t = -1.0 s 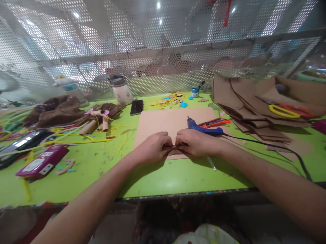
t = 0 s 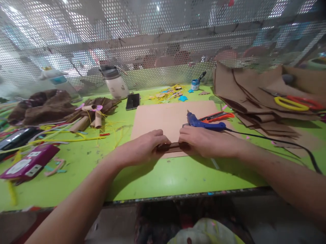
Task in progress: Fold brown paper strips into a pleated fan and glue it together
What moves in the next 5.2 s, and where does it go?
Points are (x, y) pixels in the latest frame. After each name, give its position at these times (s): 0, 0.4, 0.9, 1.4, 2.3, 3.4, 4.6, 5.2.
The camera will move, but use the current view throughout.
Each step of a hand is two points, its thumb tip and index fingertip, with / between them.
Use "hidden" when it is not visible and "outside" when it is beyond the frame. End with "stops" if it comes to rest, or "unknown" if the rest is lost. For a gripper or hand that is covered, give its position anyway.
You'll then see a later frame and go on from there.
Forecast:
pleated brown paper strip: (174, 146) (174, 146) (171, 147) (174, 147) (173, 148) (174, 133) (173, 140) (180, 151)
left hand: (163, 149)/(169, 150) (165, 148)/(171, 149) (167, 144)/(170, 144) (167, 150)/(169, 151) (167, 150)/(167, 152) (166, 138)/(173, 132) (172, 140)/(174, 143) (179, 150)/(185, 158)
right hand: (189, 147)/(187, 150) (185, 148)/(185, 151) (186, 151)/(185, 154) (182, 148)/(182, 148) (177, 145)/(180, 150) (179, 126)/(180, 139) (191, 128)/(178, 122) (187, 150)/(185, 149)

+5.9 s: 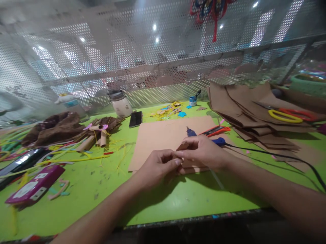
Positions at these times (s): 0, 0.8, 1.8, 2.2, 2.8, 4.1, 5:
pleated brown paper strip: (177, 155) (180, 150) (180, 146) (178, 147) (179, 146) (212, 174) (165, 133)
left hand: (185, 160)/(184, 170) (183, 165)/(183, 166) (182, 154)/(180, 161) (181, 156)/(177, 164) (179, 157)/(180, 163) (207, 164)/(217, 164) (162, 134)/(161, 126)
right hand: (176, 153)/(180, 156) (186, 136)/(187, 144) (177, 150)/(179, 149) (183, 138)/(184, 145) (187, 131)/(189, 139) (209, 131)/(203, 145) (179, 146)/(182, 151)

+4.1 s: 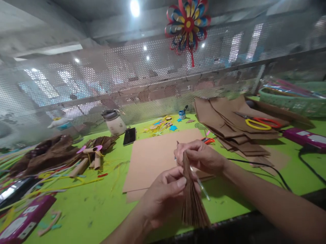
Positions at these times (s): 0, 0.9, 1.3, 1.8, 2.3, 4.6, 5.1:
pleated brown paper strip: (191, 190) (156, 154) (146, 149) (147, 149) (149, 151) (156, 155) (140, 147)
scissors with yellow and red handles: (256, 122) (256, 122) (256, 122) (256, 122) (256, 122) (262, 110) (214, 131)
left hand: (187, 181)/(196, 181) (153, 155)/(152, 148) (147, 151)/(144, 144) (146, 151)/(144, 143) (150, 152)/(149, 147) (157, 155)/(156, 150) (139, 151)/(136, 145)
right hand: (187, 153)/(185, 164) (169, 164)/(173, 169) (189, 130)/(190, 134) (223, 146)/(220, 148) (201, 149)/(199, 152) (256, 109)/(259, 108) (203, 137)/(200, 123)

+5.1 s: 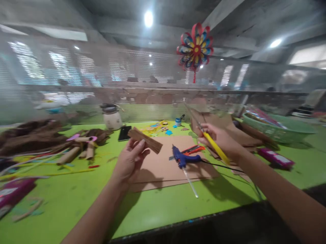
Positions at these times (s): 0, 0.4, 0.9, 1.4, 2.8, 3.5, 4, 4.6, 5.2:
pleated brown paper strip: (145, 140) (139, 141) (143, 143) (144, 143) (146, 146) (147, 146) (147, 147) (147, 147) (149, 148)
scissors with yellow and red handles: (208, 137) (181, 161) (185, 164) (185, 165) (184, 167) stops
left hand: (144, 143)/(141, 138) (136, 143)/(134, 134) (142, 145)/(140, 138) (142, 145)/(140, 138) (145, 148)/(144, 140) (145, 149)/(144, 139) (145, 149)/(145, 140) (145, 148)/(144, 139) (149, 151)/(148, 147)
right hand: (199, 141)/(197, 129) (176, 167)/(174, 153) (178, 173)/(176, 157) (179, 175)/(176, 158) (176, 178)/(175, 160) stops

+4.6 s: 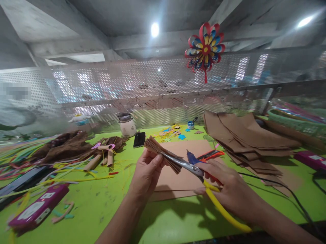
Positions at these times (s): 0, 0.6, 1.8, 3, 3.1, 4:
pleated brown paper strip: (162, 154) (165, 156) (168, 157) (170, 161) (171, 161) (174, 165)
scissors with yellow and red handles: (207, 181) (206, 180) (202, 182) (196, 183) stops
left hand: (161, 156)/(159, 146) (165, 158)/(164, 154) (163, 156)/(162, 149) (165, 158)/(162, 151) (166, 158)/(162, 150) (170, 162)/(167, 153)
right hand: (199, 190)/(195, 169) (198, 188)/(193, 168) (194, 189)/(192, 173) (197, 187)/(188, 175) (196, 187)/(187, 175) (199, 187)/(188, 173)

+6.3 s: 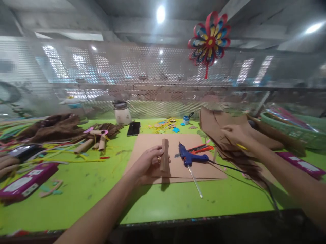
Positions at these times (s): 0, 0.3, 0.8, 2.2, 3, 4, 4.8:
pleated brown paper strip: (165, 155) (165, 157) (169, 165) (170, 155) (169, 149) (170, 145) (169, 153)
left hand: (165, 152)/(166, 149) (166, 153)/(171, 148) (174, 161)/(177, 163) (153, 140)/(174, 154) (164, 148)/(166, 148) (169, 147)/(173, 147) (170, 147)/(173, 145)
right hand: (223, 131)/(222, 132) (175, 149)/(171, 142) (177, 157)/(177, 156) (177, 158)/(173, 154) (175, 155)/(171, 150) (176, 151)/(171, 149) (170, 158)/(170, 166)

